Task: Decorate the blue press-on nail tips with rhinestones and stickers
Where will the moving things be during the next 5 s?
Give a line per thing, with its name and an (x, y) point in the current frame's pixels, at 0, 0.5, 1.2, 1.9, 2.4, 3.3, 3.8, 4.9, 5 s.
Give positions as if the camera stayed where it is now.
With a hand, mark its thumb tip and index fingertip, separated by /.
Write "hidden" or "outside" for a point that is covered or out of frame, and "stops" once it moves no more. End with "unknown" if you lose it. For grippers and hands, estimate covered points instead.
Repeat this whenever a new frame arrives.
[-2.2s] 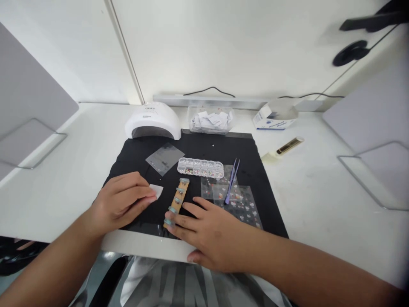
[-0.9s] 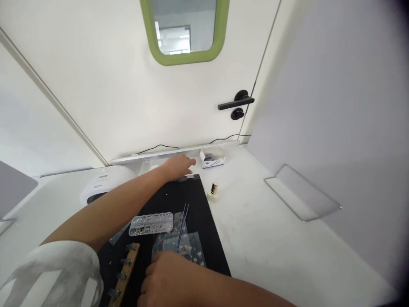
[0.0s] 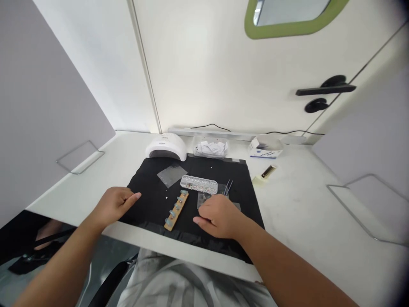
wooden stand with blue nail tips: (176, 210) (176, 210) (187, 212) (192, 213) stops
purple tweezers: (228, 188) (228, 188) (228, 188) (228, 188) (232, 189) (240, 172) (216, 173) (214, 178) (214, 178)
left hand: (141, 194)/(123, 207) (171, 236)/(164, 220) (172, 215)/(174, 212) (175, 164)/(179, 159) (183, 172)/(184, 172) (187, 190)/(190, 178) stops
right hand: (196, 215)/(211, 222) (226, 196)/(234, 202) (240, 197)/(233, 194) (231, 190)/(225, 192) (240, 182)/(235, 185) (225, 172)/(225, 175) (205, 178)/(202, 179) (202, 183)/(198, 182) (202, 183)/(198, 183)

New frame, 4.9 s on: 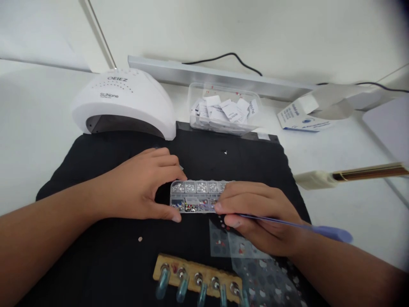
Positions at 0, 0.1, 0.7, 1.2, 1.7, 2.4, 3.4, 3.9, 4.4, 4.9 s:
clear rhinestone compartment case: (204, 196) (204, 197) (204, 196) (204, 196) (204, 196) (204, 196) (212, 204) stops
left hand: (183, 219)/(185, 185) (184, 219)/(185, 186) (184, 219)/(185, 185) (183, 217)/(185, 185) (183, 218)/(185, 184) (183, 217)/(185, 184) (163, 213)/(173, 188) outside/(167, 263) outside/(186, 261) outside/(193, 267)
right hand: (226, 216)/(215, 216) (226, 218)/(214, 217) (223, 214)/(212, 214) (223, 213)/(213, 214) (224, 215)/(217, 214) (227, 215)/(217, 215) (247, 265)/(231, 264) (240, 296)/outside outside (269, 290)/outside

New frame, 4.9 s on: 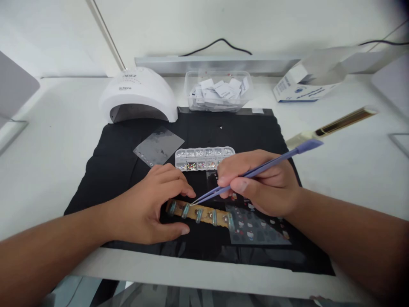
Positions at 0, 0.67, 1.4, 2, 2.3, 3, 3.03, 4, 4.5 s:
purple tweezers: (257, 172) (316, 231) (302, 224) (300, 222) (300, 224) (300, 223) (302, 223) (345, 223) (344, 222)
left hand: (187, 228)/(193, 200) (194, 225)/(201, 206) (198, 222)/(202, 210) (198, 222)/(201, 213) (199, 221)/(201, 212) (199, 220)/(200, 213) (199, 221)/(200, 212) (194, 222)/(200, 217) (194, 223)/(199, 216)
right hand: (228, 180)/(222, 188) (262, 230)/(246, 231) (254, 226)/(240, 224) (250, 225)/(238, 221) (250, 225)/(238, 224) (251, 226)/(239, 223) (251, 226)/(239, 223) (274, 214)/(262, 211) (270, 212)/(263, 211)

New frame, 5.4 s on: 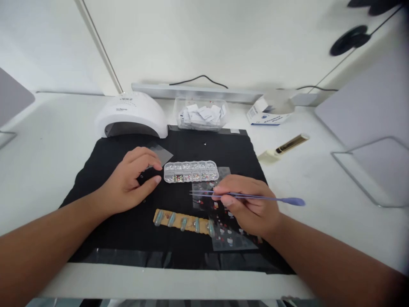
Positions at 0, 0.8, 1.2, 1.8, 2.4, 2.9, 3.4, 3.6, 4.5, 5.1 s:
purple tweezers: (247, 196) (223, 174) (225, 172) (221, 186) (212, 194) (207, 199) (213, 190) (217, 187) (223, 179) (222, 176)
left hand: (157, 176)/(160, 171) (165, 181)/(172, 162) (164, 181)/(172, 164) (164, 184)/(172, 166) stops
right hand: (220, 194)/(213, 194) (200, 175)/(196, 177) (199, 173)/(194, 176) (197, 179)/(193, 182) (195, 184)/(193, 186) (190, 188)/(193, 190) (192, 184)/(195, 186) (195, 181)/(196, 185) (198, 180)/(197, 184) (202, 179)/(198, 181)

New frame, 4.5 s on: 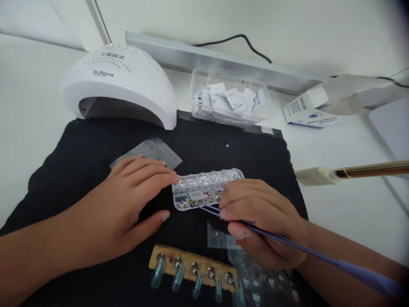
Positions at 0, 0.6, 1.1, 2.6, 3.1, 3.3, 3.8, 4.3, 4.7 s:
purple tweezers: (291, 244) (297, 244) (295, 234) hidden (303, 286) (299, 282) (289, 268) (288, 265) (287, 265)
left hand: (165, 208)/(183, 180) (165, 207)/(181, 182) (166, 207)/(182, 182) (168, 210)/(179, 183) (160, 214)/(181, 191) (154, 261)/(178, 265) outside outside outside
right hand: (232, 224)/(227, 227) (245, 231)/(231, 226) (247, 226)/(234, 226) unknown

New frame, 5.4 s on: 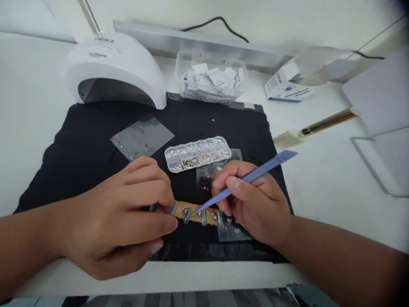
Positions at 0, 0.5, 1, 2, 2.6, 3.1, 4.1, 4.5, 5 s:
purple tweezers: (245, 182) (245, 181) (245, 181) (322, 205) hidden (257, 142) (239, 140) (236, 143) (236, 144)
clear rhinestone compartment case: (197, 153) (197, 153) (197, 153) (197, 153) (193, 150) stops
left hand: (153, 232)/(172, 233) (153, 233)/(174, 232) (151, 232)/(170, 228) (169, 172)/(173, 147) (162, 162)/(171, 144) (159, 164)/(168, 154) stops
right hand: (220, 179)/(217, 188) (221, 180)/(217, 189) (221, 178)/(218, 188) (276, 192)/(255, 196) unknown

